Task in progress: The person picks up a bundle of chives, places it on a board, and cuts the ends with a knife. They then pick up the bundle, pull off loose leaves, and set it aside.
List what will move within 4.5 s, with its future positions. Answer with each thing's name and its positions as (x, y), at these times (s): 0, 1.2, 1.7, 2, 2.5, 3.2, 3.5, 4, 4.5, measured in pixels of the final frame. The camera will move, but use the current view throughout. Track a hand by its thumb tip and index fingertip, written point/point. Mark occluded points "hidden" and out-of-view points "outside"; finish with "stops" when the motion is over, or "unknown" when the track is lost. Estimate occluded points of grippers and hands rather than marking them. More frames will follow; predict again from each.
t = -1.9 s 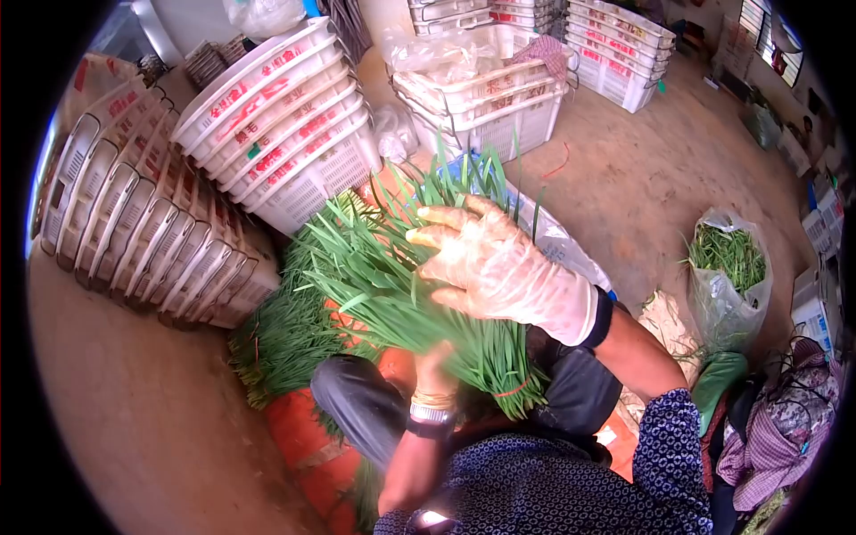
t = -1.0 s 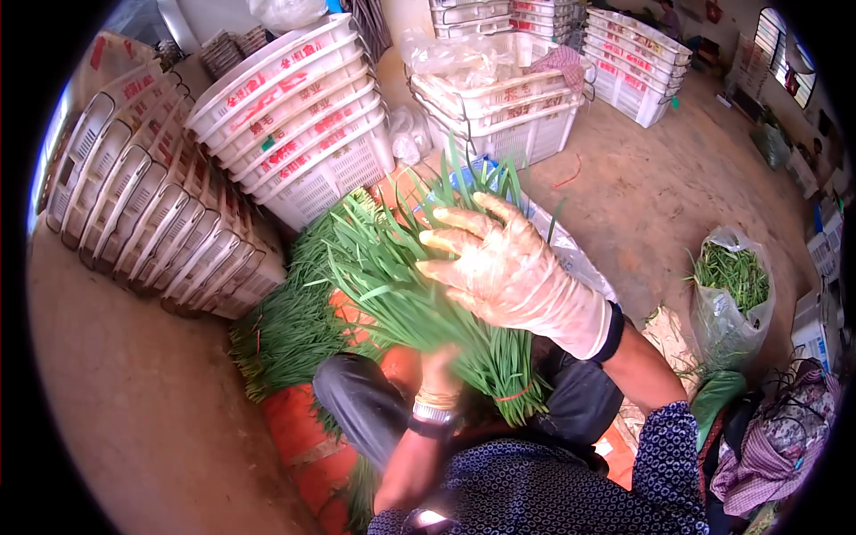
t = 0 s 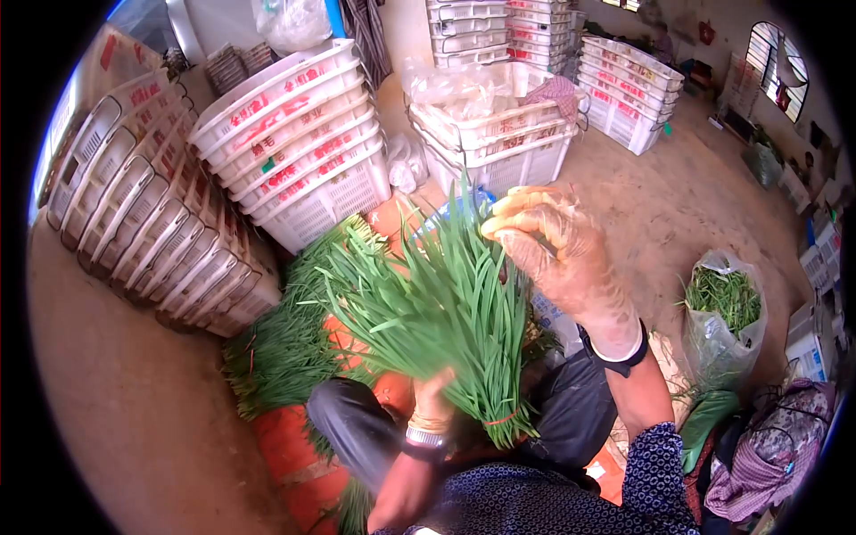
chive bundle with red tie: (448, 321) (447, 334) (456, 329) (460, 336) (428, 335) (309, 336) (245, 398) (326, 474) (330, 411)
left hand: (448, 372)/(444, 345) (455, 367)/(440, 351) (460, 374)/(448, 358) (455, 367)/(438, 350) (425, 353)/(415, 336) (272, 344)/(280, 328) (223, 428)/(228, 413) (318, 491)/(326, 481) (300, 447)/(308, 449)
right hand: (501, 239)/(499, 221) (388, 289)/(391, 271) (421, 253)/(428, 242) (389, 286)/(400, 275) (446, 264)/(446, 242) (514, 339)/(513, 319) (495, 353)/(499, 335) (439, 349)/(446, 332) (391, 346)/(384, 324)

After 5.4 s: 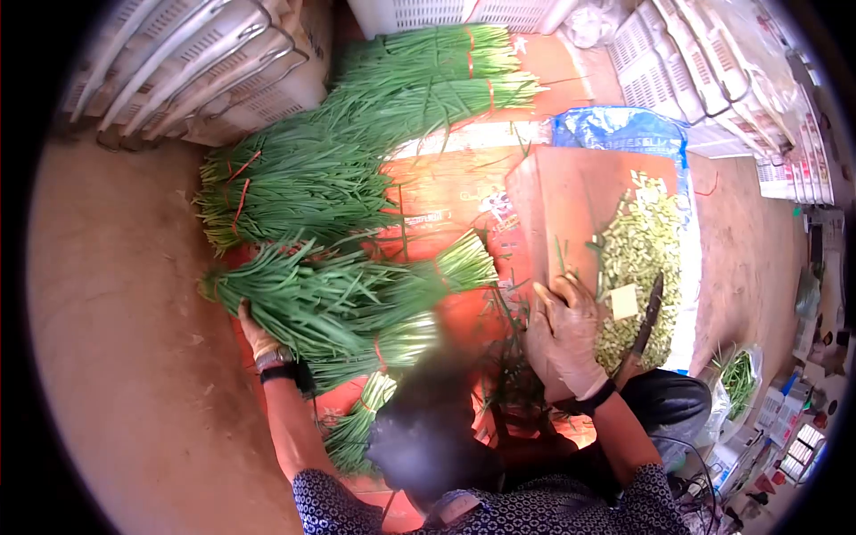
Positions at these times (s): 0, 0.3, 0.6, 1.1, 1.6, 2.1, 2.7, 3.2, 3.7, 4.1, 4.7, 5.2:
chive bundle with red tie: (308, 294) (221, 346) (456, 285) (616, 363) (601, 363) (602, 357) (591, 351) (655, 424) (686, 485) hidden (669, 419) (715, 400)
knife with wooden handle: (646, 324) (646, 324) (643, 328) (664, 332) (682, 387) (667, 368) (652, 342) (697, 372) (707, 407) (714, 438) (719, 488) hidden
left hand: (241, 298)/(256, 286) (181, 348)/(171, 325) (347, 393)/(328, 328) (580, 392)/(590, 342) (642, 361)/(664, 314) (639, 350)/(661, 311) (644, 350)/(655, 310) (658, 446)/(668, 385) (694, 481)/(698, 405) unknown
right hand: (540, 314)/(539, 287) (588, 370)/(601, 339) (618, 382)/(654, 353) (646, 378)/(646, 372) (673, 420)/(691, 400) (660, 403)/(666, 397) (646, 379)/(649, 374) (683, 428)/(671, 374) (752, 504)/(775, 448) unknown

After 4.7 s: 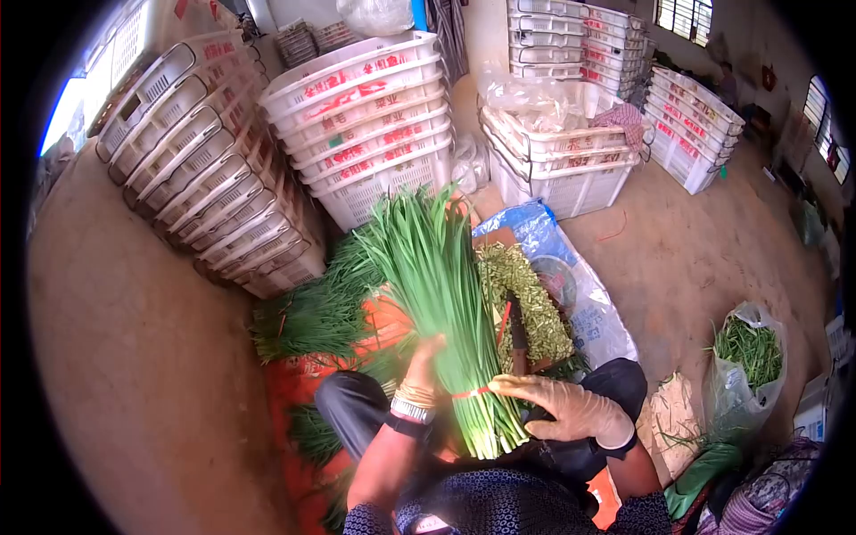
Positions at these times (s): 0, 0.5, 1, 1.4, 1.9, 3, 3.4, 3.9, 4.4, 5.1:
chive bundle with red tie: (448, 314) (481, 295) (474, 282) (488, 287) (498, 298) (547, 296) (570, 299) (547, 323) (399, 297) (285, 331)
left hand: (441, 339)/(458, 324) (487, 347)/(477, 329) (484, 347)/(478, 326) (501, 361)/(484, 330) (501, 357)/(480, 331) (517, 367)/(502, 331) (520, 375)/(516, 332) (516, 372)/(506, 345) (386, 320)/(408, 300) (259, 340)/(268, 327)
right hand: (524, 432)/(496, 386) (495, 362)/(501, 323) (556, 323)/(570, 290) (526, 271)/(530, 254) (491, 295)/(492, 264) (536, 293)/(537, 286) (626, 216)/(634, 170) (607, 216)/(612, 205) (597, 279)/(599, 256) (522, 341)/(524, 327)

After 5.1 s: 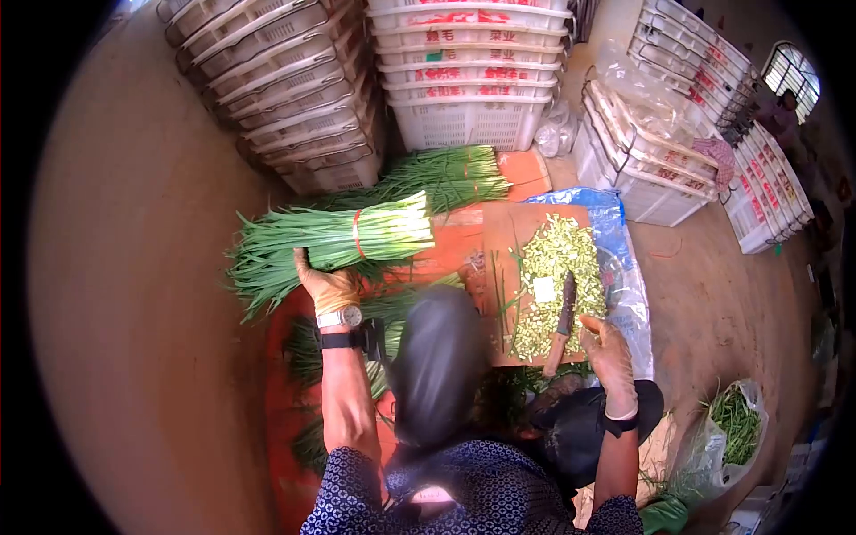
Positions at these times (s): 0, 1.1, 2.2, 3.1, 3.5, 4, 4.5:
chive bundle with red tie: (328, 241) (540, 244) (546, 255) (544, 255) (551, 268) (552, 276) (557, 268)
left hand: (294, 244)/(308, 231) (549, 263)/(563, 247) (553, 293)/(567, 274) (561, 314)/(562, 289) (566, 315)/(559, 289) (564, 307)/(569, 290) (554, 323)/(557, 299)
right hand: (583, 335)/(588, 320) (631, 286)/(639, 252) (601, 313)/(624, 273) (599, 311)/(604, 294) (619, 309)/(631, 297) (612, 396)/(606, 385) (592, 351)/(600, 305)

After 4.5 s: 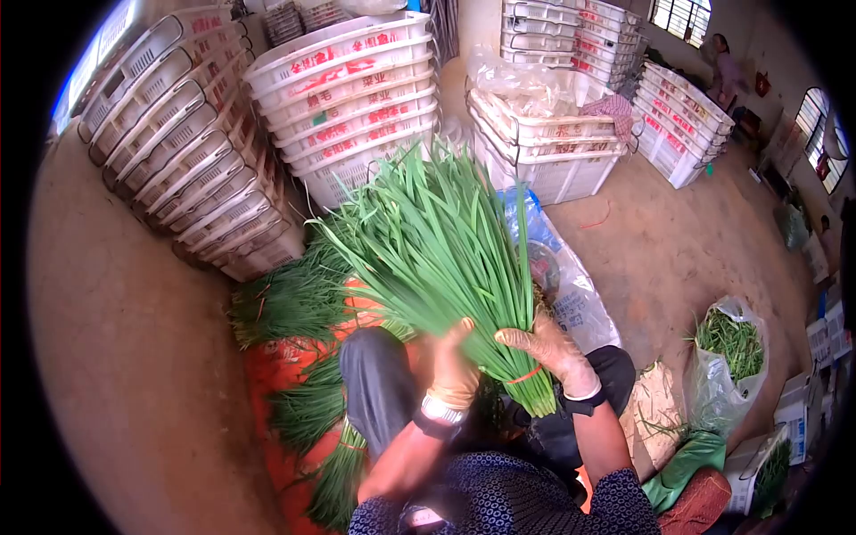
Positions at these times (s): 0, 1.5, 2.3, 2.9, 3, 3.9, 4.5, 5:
chive bundle with red tie: (448, 274) (480, 295) (495, 304) (498, 297) (500, 297) (506, 299) (532, 316) (525, 312)
left hand: (466, 323)/(468, 302) (492, 364)/(484, 330) (493, 364)/(486, 347) (496, 360)/(490, 338) (498, 361)/(491, 337) (509, 362)/(500, 333) (521, 360)/(522, 349) (522, 362)/(523, 349)
right hand: (497, 335)/(501, 293) (488, 273)/(484, 230) (511, 244)/(510, 235) (538, 279)/(531, 263) (537, 274)/(537, 262) (550, 276)/(545, 263) (471, 283)/(468, 254) (527, 247)/(515, 240)

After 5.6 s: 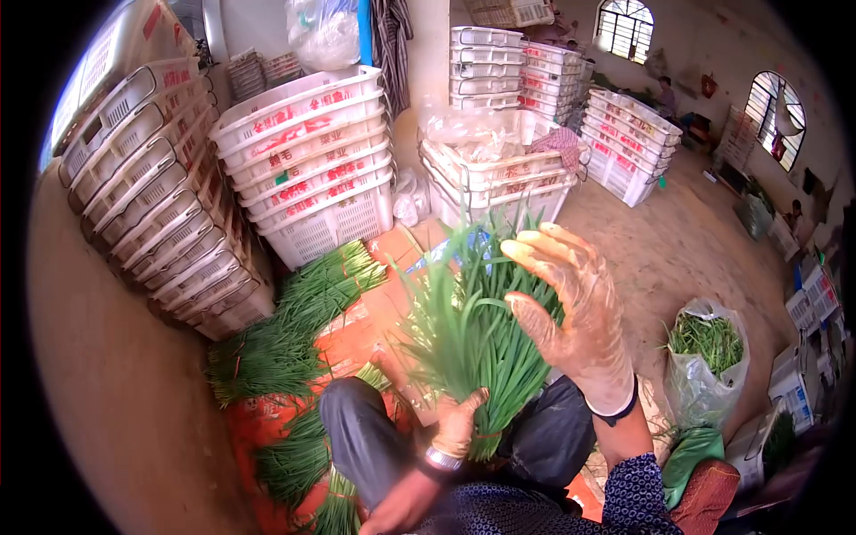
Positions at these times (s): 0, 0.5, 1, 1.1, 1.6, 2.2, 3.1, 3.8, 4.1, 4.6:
chive bundle with red tie: (481, 334) (416, 323) (494, 342) (497, 340) (450, 327) (441, 312) (449, 320) (466, 328) (473, 323) (475, 327)
left hand: (484, 390)/(477, 373) (433, 356)/(426, 339) (423, 391)/(433, 385) (435, 399)/(445, 395) (469, 366)/(441, 337) (452, 369)/(421, 334) (469, 380)/(440, 351) (471, 386)/(448, 356) (469, 382)/(470, 361) (476, 388)/(469, 359)
right hand: (510, 299)/(515, 249) (469, 418)/(499, 364) (507, 386)/(484, 381) (511, 385)/(487, 380) (478, 398)/(478, 366) (516, 360)/(525, 327) (492, 354)/(493, 318) (514, 313)/(515, 306) (523, 343)/(527, 336) (506, 290)/(513, 227)

